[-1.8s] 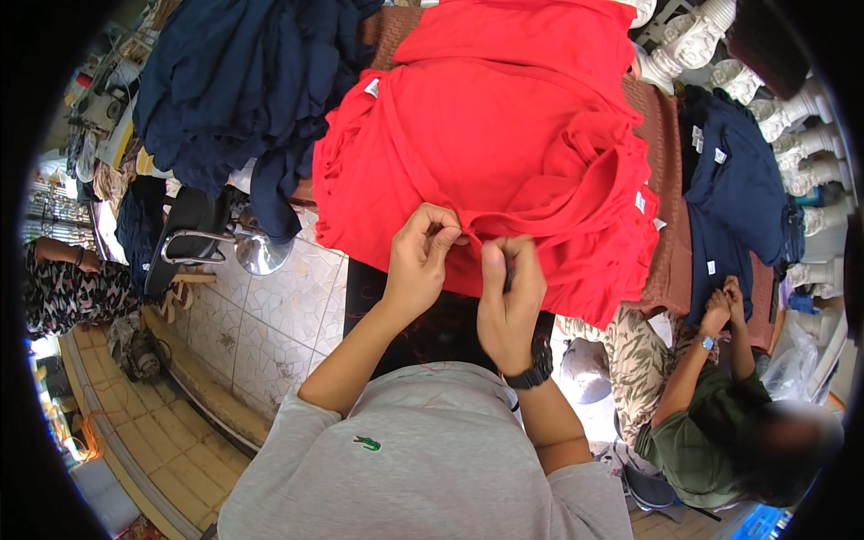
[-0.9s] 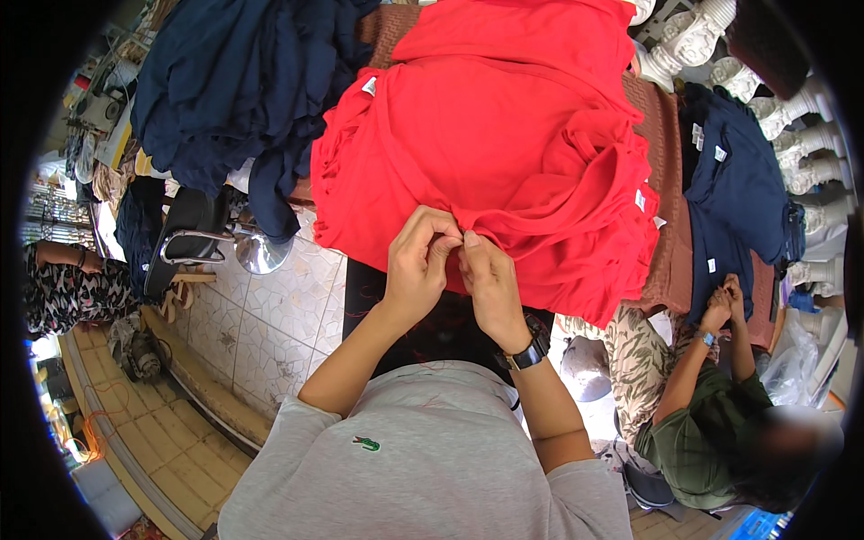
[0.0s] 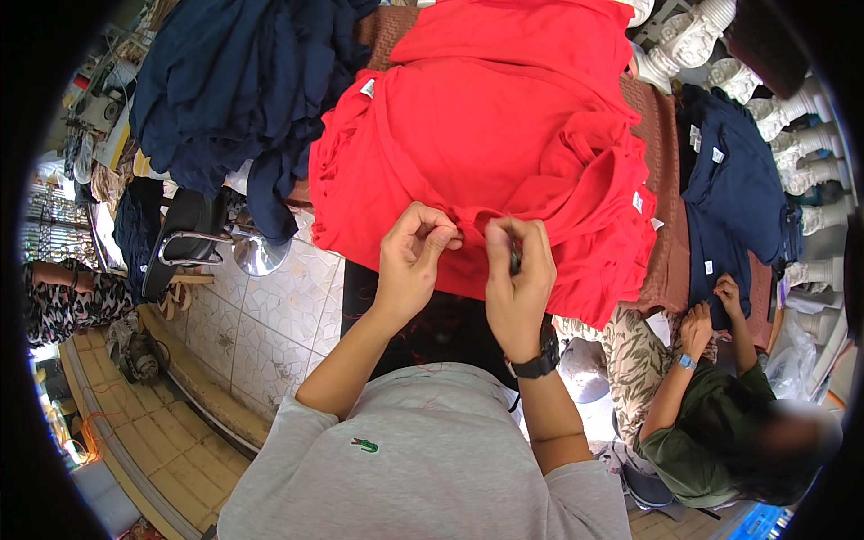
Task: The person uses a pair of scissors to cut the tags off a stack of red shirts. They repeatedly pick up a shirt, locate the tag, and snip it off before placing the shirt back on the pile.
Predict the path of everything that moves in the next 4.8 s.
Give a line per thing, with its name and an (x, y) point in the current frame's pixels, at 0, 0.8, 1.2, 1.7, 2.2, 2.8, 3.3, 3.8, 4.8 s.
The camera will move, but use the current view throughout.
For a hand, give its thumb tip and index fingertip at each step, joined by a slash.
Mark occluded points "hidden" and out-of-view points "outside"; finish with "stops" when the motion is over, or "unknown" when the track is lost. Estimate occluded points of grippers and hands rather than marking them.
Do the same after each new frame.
small black thread scissors: (514, 256) (461, 241) (495, 247) (516, 238) (529, 254) (540, 239) (537, 249) (536, 258) hidden
left hand: (451, 226)/(452, 230) (451, 235)/(448, 241) (440, 234)/(440, 237) (435, 260)/(407, 227) (455, 240)/(454, 227) (457, 224)/(449, 209) (480, 234)/(482, 225) (475, 235)/(472, 240) (485, 244)/(478, 248)
right hand: (490, 237)/(491, 241) (474, 235)/(451, 270) (473, 234)/(480, 241) (485, 226)/(487, 222) (497, 247)/(500, 234) (512, 221)/(526, 215) (502, 247)/(505, 234) (503, 243)/(511, 238) (517, 240)/(503, 273)

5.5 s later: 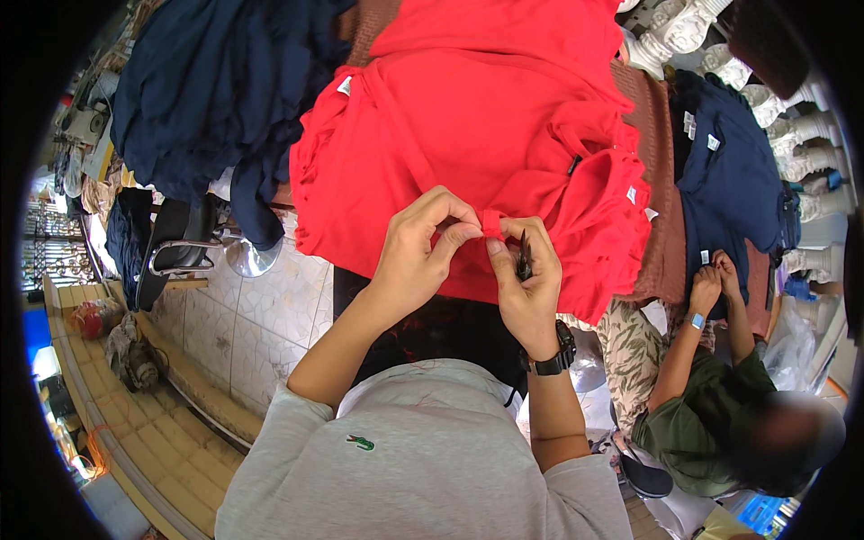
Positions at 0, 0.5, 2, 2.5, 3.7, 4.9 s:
small black thread scissors: (524, 258) (521, 262) (537, 244) (542, 242) (502, 322) (532, 245)
left hand: (471, 229)/(467, 226) (472, 233)/(469, 229) (454, 214)/(449, 217) (467, 242)/(446, 229) (421, 265)/(421, 265) (429, 249)/(417, 238)
right hand: (494, 242)/(496, 229) (493, 245)/(497, 232) (498, 236)/(507, 228) (506, 237)/(510, 230) (465, 294)/(481, 292) (496, 224)/(505, 223)

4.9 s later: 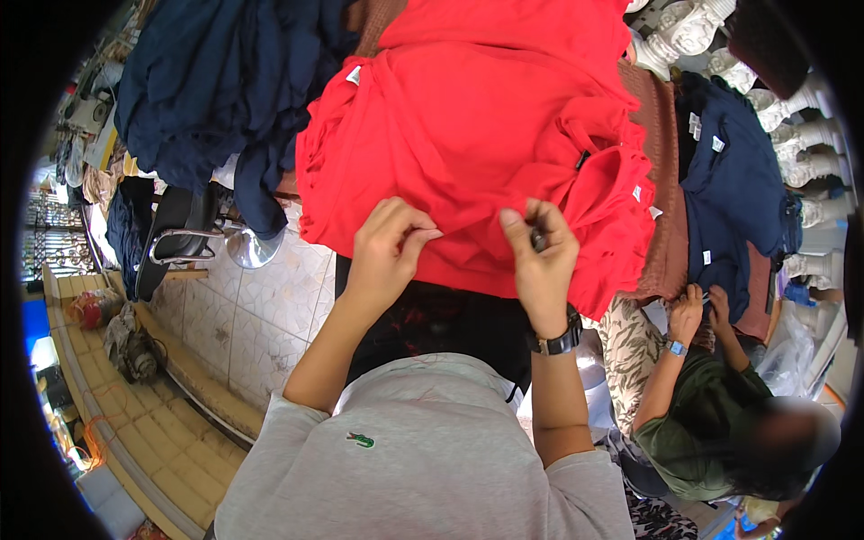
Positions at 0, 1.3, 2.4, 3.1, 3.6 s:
small black thread scissors: (539, 238) (556, 188) (532, 234) (504, 233) (521, 246)
red shirt: (481, 148) (492, 144) stops
left hand: (435, 240)/(424, 228) (479, 216)/(499, 202) (492, 205)/(488, 195) (491, 209)/(490, 210) (486, 193)/(480, 196)
right hand: (503, 216)/(512, 215) (524, 163)/(526, 156) (512, 210)/(517, 200) (520, 227)/(492, 263) (535, 229)/(498, 251)

